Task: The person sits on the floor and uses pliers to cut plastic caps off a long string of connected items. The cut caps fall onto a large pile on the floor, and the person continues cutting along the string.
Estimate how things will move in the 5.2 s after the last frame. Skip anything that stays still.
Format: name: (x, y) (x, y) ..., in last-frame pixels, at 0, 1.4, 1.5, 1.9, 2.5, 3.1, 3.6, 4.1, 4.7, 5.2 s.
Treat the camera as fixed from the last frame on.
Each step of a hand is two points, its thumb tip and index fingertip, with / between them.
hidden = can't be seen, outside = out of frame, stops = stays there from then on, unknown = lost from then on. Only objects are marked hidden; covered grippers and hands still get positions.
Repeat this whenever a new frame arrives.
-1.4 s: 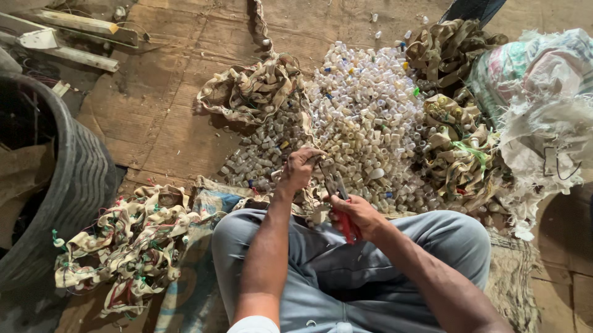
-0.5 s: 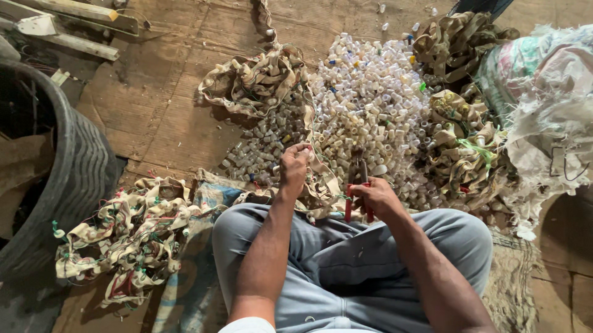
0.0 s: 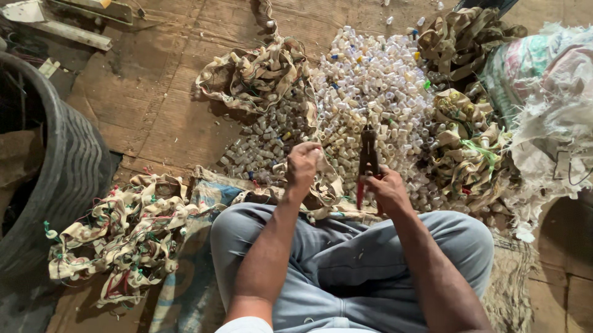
red-handled pliers: (369, 166) (361, 139) (356, 137) (354, 137) (359, 139) (367, 133) (353, 143) (336, 164) (341, 156) (345, 155)
long beige strap with plastic caps and wires: (310, 132) (323, 132) (323, 133) (321, 130) (316, 122) (304, 127) stops
left hand: (317, 150)/(319, 145) (329, 151)/(331, 141) (332, 155)/(333, 144) (335, 161)/(335, 138) (332, 156)/(337, 136) (322, 148)/(322, 141) (317, 140)/(311, 136) (315, 142)/(311, 137) (309, 139)/(308, 136) (301, 140)/(292, 139)
right hand: (364, 179)/(363, 176) (342, 157)/(352, 146) (338, 153)/(353, 129) (341, 154)/(349, 145) (344, 147)/(352, 142) (361, 159)/(354, 150) (348, 166)/(344, 162) (351, 188)/(339, 174) (338, 172)/(344, 186) (342, 169)/(342, 176)

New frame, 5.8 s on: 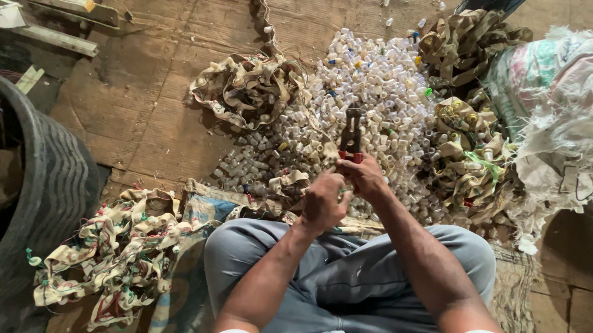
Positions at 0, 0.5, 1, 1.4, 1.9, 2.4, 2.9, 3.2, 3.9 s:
red-handled pliers: (350, 144) (346, 147) (352, 136) (356, 140) (344, 167) (333, 173) (329, 173) (332, 170) (338, 170)
long beige strap with plastic caps and wires: (326, 146) (319, 140) (320, 140) (314, 143) (301, 139) (295, 137) (297, 137) (297, 137) (292, 139)
left hand: (346, 190)/(341, 187) (327, 159)/(328, 153) (328, 168)/(332, 154) (333, 165)/(340, 158) (318, 154)/(315, 153) (304, 148)/(301, 148) (308, 151)/(306, 150) (309, 151)/(306, 146) (281, 149)/(282, 147)
right hand: (340, 161)/(343, 158) (330, 167)/(336, 162) (339, 159)/(349, 145) (340, 159)/(351, 149) (343, 181)/(344, 166) (348, 200)/(344, 191) (341, 196)/(344, 189) (345, 192)/(343, 178) (336, 182)/(335, 185)

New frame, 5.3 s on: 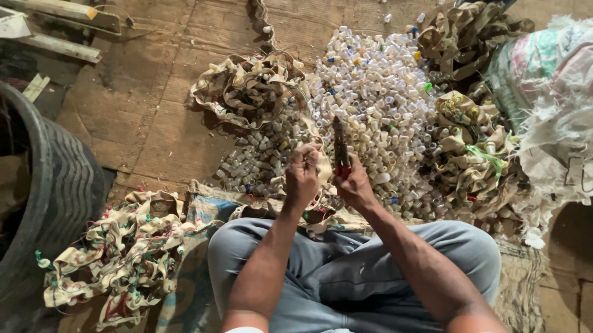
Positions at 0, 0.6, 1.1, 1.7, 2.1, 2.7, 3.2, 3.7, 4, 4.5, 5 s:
red-handled pliers: (341, 151) (348, 156) (365, 146) (343, 162) (337, 172) (333, 176) (335, 178) (335, 172) (334, 169) (334, 168) (330, 173)
long beige strap with plastic caps and wires: (312, 136) (308, 143) (302, 143) (293, 138) (289, 137) (289, 138) (290, 141) (290, 139) (292, 135) (299, 136) (299, 135)
left hand: (316, 156)/(316, 152) (337, 175)/(334, 159) (335, 172)/(334, 166) (319, 155)/(315, 150) (309, 152)/(303, 146) (303, 156)/(305, 152) (302, 162)/(311, 163) (307, 157)/(312, 159) (312, 151)/(312, 146) (311, 150)/(314, 154) (311, 150)/(311, 148)
right hand: (333, 177)/(338, 158) (337, 168)/(341, 164) (348, 158)/(357, 151) (342, 178)/(341, 169) (345, 194)/(350, 190) (340, 199)/(349, 193) (349, 203)/(355, 196) (348, 193)/(340, 187) (342, 194)/(333, 186) (336, 185)/(335, 183) (330, 192)/(334, 186)

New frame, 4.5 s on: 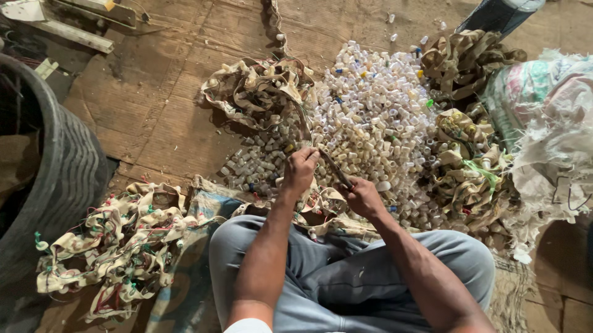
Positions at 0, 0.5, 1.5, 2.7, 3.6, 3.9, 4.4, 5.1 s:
red-handled pliers: (338, 172) (335, 176) (337, 178) (339, 185) (335, 172) stops
right hand: (339, 188)/(338, 187) (333, 195)/(338, 189) (340, 193)/(337, 193) (339, 196)/(338, 202) (342, 191)/(350, 196) (343, 195)/(347, 195) (344, 197)/(350, 193) (337, 192)/(350, 189)

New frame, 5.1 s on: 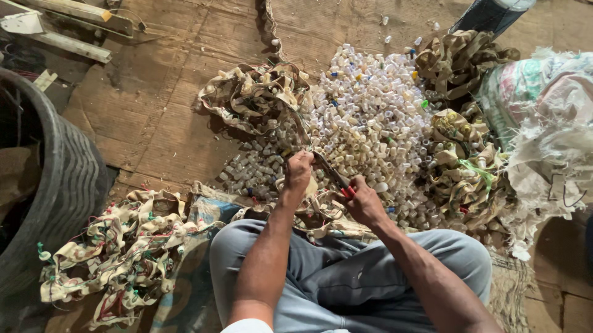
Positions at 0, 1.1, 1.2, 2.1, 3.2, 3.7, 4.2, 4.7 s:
red-handled pliers: (335, 177) (368, 171) (377, 164) (420, 202) (345, 161) (352, 144) (376, 147) (354, 164)
long beige strap with plastic caps and wires: (303, 140) (300, 154) (300, 156) (312, 155) (319, 155) (321, 147) (310, 146) (297, 144)
left hand: (309, 156)/(314, 163) (314, 179)/(305, 169) (309, 181)/(304, 170) (309, 157)/(309, 160) (325, 179)/(323, 168) (333, 169)/(338, 156) (329, 172)/(327, 159) (324, 158)/(323, 154)
right hand: (335, 195)/(349, 192) (366, 182)/(366, 192) (376, 175)/(373, 186) (415, 220)/(399, 211) (335, 181)/(339, 172) (338, 165)/(344, 160) (358, 162)/(366, 157) (348, 176)/(350, 169)

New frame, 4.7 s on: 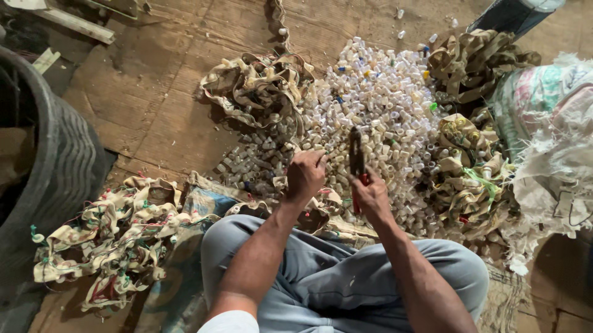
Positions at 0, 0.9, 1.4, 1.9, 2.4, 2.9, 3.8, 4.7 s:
red-handled pliers: (357, 165) (333, 174) (337, 178) (336, 179) (347, 175) (350, 173) (345, 128) (375, 161)
long beige strap with plastic caps and wires: (298, 142) (296, 137) (297, 138) (297, 139) (296, 137) (295, 142) (316, 138) (305, 124)
left hand: (326, 158)/(325, 153) (315, 151)/(316, 147) (313, 154)/(319, 148) (317, 153)/(321, 148) (320, 156)/(320, 146) (297, 152)/(276, 145) (331, 171)/(311, 139) (295, 42)/(288, 41)
right hand: (350, 177)/(352, 169) (338, 202)/(337, 177) (342, 208)/(339, 180) (332, 195)/(337, 207) (340, 190)/(338, 194) (344, 183)/(340, 184) (339, 152)/(341, 136) (360, 184)/(363, 172)

